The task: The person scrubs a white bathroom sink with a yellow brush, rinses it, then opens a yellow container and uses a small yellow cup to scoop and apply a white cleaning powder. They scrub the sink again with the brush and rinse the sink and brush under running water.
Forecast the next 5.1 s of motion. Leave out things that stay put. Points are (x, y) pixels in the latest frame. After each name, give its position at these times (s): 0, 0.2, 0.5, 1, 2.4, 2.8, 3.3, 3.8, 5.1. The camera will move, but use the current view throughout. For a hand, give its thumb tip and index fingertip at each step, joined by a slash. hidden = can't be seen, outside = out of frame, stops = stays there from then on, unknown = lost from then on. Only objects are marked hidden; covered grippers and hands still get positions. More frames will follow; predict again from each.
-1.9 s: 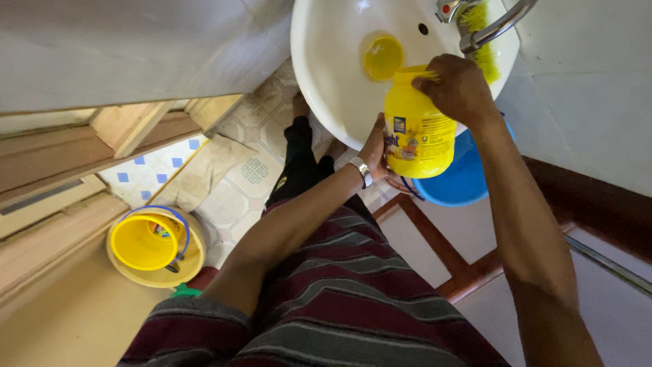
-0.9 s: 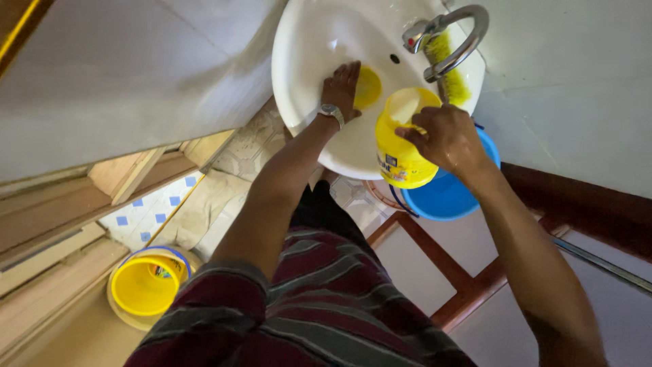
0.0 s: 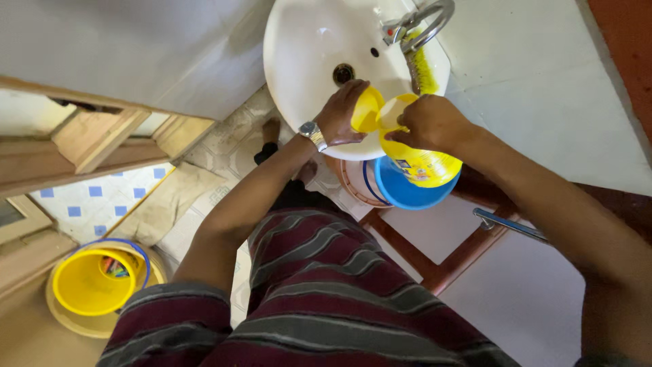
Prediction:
yellow detergent container: (420, 146) (412, 145) (416, 152) (416, 154) (445, 154) (441, 164) (371, 145) (224, 184) (107, 145)
small yellow cup-like lid: (366, 109) (363, 113) (367, 116) (365, 114) (354, 86) (359, 73) (345, 86) stops
left hand: (363, 134)/(366, 82) (362, 140)/(366, 88) (366, 139)/(366, 87) (367, 140)/(363, 88) (352, 108)/(349, 62) (358, 95)/(352, 49) (338, 109)/(321, 62) (180, 181)/(151, 156) (126, 168)/(51, 158)
right hand: (390, 139)/(410, 132) (381, 140)/(402, 131) (385, 150)/(404, 139) (388, 154)/(405, 142) (450, 159)/(472, 165) (444, 168)/(466, 177) (367, 159)/(389, 156) (205, 214)/(213, 207) (98, 169)/(103, 162)

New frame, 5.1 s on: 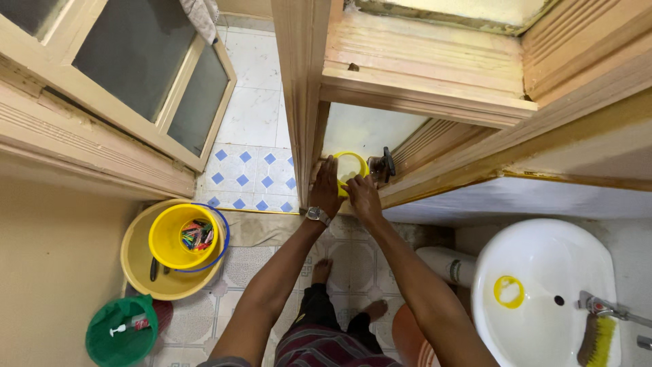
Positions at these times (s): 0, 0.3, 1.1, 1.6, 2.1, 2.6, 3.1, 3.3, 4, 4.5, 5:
small yellow cup-like lid: (508, 292) (508, 292) (508, 292) (508, 292) (508, 292) (508, 292) (510, 303) (510, 303) (538, 359) (518, 346) (517, 339)
left hand: (348, 197)/(334, 159) (346, 192)/(339, 159) (349, 187)/(352, 157) (383, 246)/(399, 221) (448, 334)/(469, 315) (487, 329)/(508, 307) (492, 312)/(527, 292) (492, 311)/(529, 293) outside/(560, 336) (520, 320)/(526, 336) (527, 318)/(535, 334)
right hand: (344, 187)/(349, 186) (346, 184)/(348, 179) (363, 210)/(379, 184) (406, 257)/(430, 238) (475, 345)/(508, 344) outside outside outside outside/(552, 363) outside/(551, 358) outside/(553, 355)

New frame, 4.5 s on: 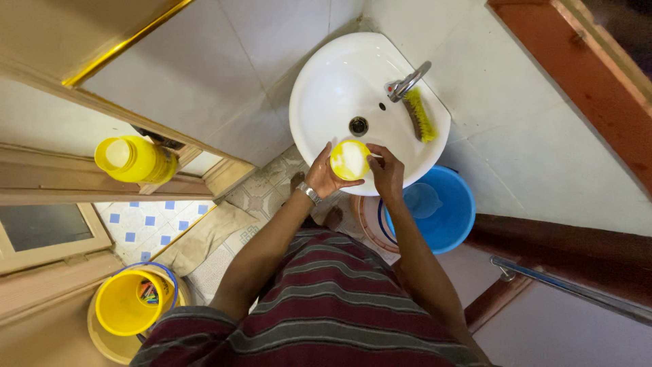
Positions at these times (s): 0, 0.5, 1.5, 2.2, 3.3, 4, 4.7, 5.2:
small yellow cup-like lid: (350, 160) (343, 156) (326, 148) (305, 110) (315, 109) (314, 122) (302, 135) (311, 146)
left hand: (328, 142)/(353, 147) (328, 136)/(353, 140) (308, 128)/(335, 137) (283, 92)/(311, 94) (292, 95)/(316, 92) (284, 111)/(313, 105) (279, 129)/(290, 126) (290, 143)/(298, 141)
right hand: (368, 158)/(369, 146) (348, 167)/(342, 146) (342, 118)/(339, 116) (340, 49)/(337, 47) (317, 106)/(311, 90) (329, 109)/(327, 105) (339, 123)/(334, 121) (351, 143)/(346, 136)

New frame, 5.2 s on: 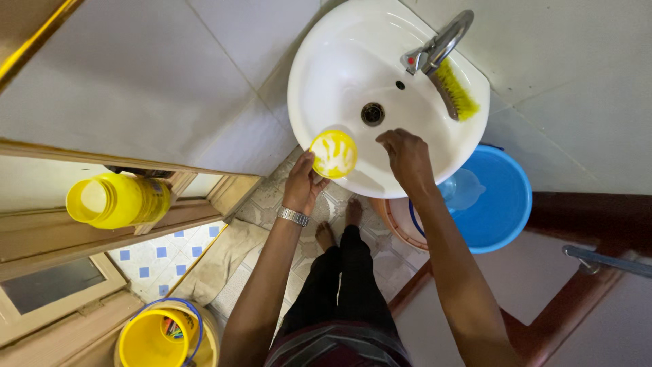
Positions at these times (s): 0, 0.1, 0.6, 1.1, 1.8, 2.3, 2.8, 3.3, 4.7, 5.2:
small yellow cup-like lid: (333, 154) (332, 152) (338, 152) (350, 149) (329, 150) (345, 144) (352, 147) (350, 150) (362, 161) (330, 148)
left hand: (310, 156)/(318, 151) (310, 157)/(317, 151) (322, 160)/(326, 154) (332, 159)/(338, 151) (311, 157)/(315, 149) (327, 150)/(329, 145) (334, 153)/(337, 147) (334, 157)/(335, 150) (346, 167)/(349, 162) (311, 159)/(312, 151)
right hand: (385, 146)/(378, 139) (386, 148)/(378, 137) (341, 168)/(338, 140) (338, 161)/(335, 153) (400, 143)/(398, 137) (447, 148)/(441, 137) (451, 147)/(450, 139) (442, 156)/(442, 144) (371, 171)/(366, 168) (393, 151)/(395, 143)

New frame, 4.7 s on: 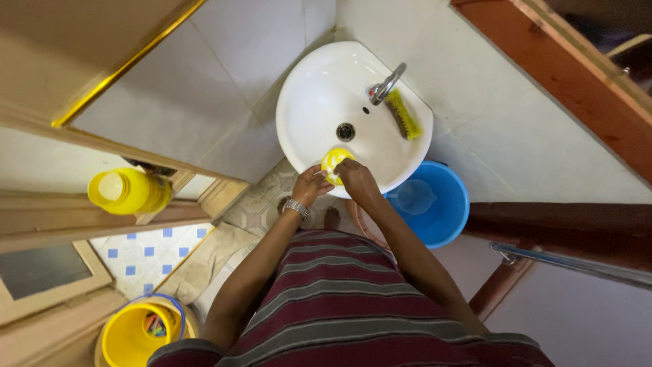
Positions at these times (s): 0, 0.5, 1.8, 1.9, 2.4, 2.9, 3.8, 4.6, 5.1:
small yellow cup-like lid: (337, 166) (311, 155) (323, 157) (325, 158) (334, 165) (341, 168) (341, 166) (344, 168) (340, 163)
left hand: (324, 171)/(326, 167) (295, 163)/(296, 158) (308, 165)/(309, 160) (309, 165)/(311, 161) (319, 171)/(320, 167) (329, 172)/(333, 168) (325, 170)/(329, 167) (333, 172)/(335, 169) (326, 169)/(327, 165)
right hand: (342, 173)/(338, 170) (358, 157)/(359, 151) (420, 144)/(413, 136) (417, 141)/(409, 134) (386, 150)/(382, 141) (342, 173)/(336, 160) (355, 169)/(343, 158) (344, 180)/(343, 176) (384, 122)/(382, 118)

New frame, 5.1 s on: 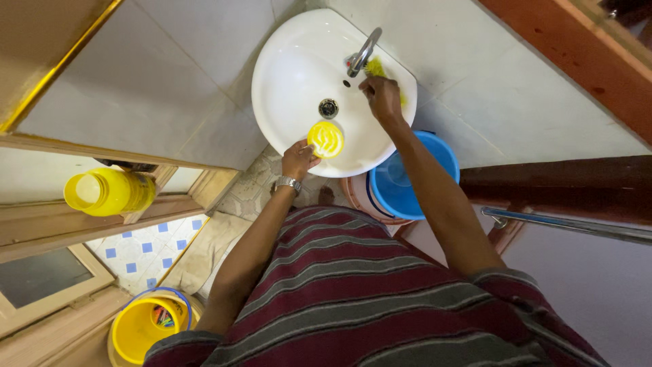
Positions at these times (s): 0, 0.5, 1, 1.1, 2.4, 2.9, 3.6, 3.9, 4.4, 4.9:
small yellow cup-like lid: (325, 139) (322, 130) (327, 130) (329, 133) (327, 133) (328, 134) (315, 137) (312, 131) (317, 129) (318, 132)
left hand: (311, 147)/(311, 142) (308, 138)/(308, 134) (312, 138)/(311, 133) (315, 138)/(314, 133) (313, 139)/(314, 133) (310, 136)/(314, 131) (299, 142)/(301, 138) (296, 136)/(298, 133) (302, 133)/(303, 130) (303, 134)/(304, 130)
right hand: (364, 91)/(362, 87) (378, 81)/(370, 73) (381, 114)/(365, 107) (368, 122)/(357, 112) (333, 147)/(317, 135) (322, 151)/(317, 147) (330, 91)/(332, 90) (334, 66)/(333, 63) (319, 125)/(314, 118) (324, 137)/(316, 138)

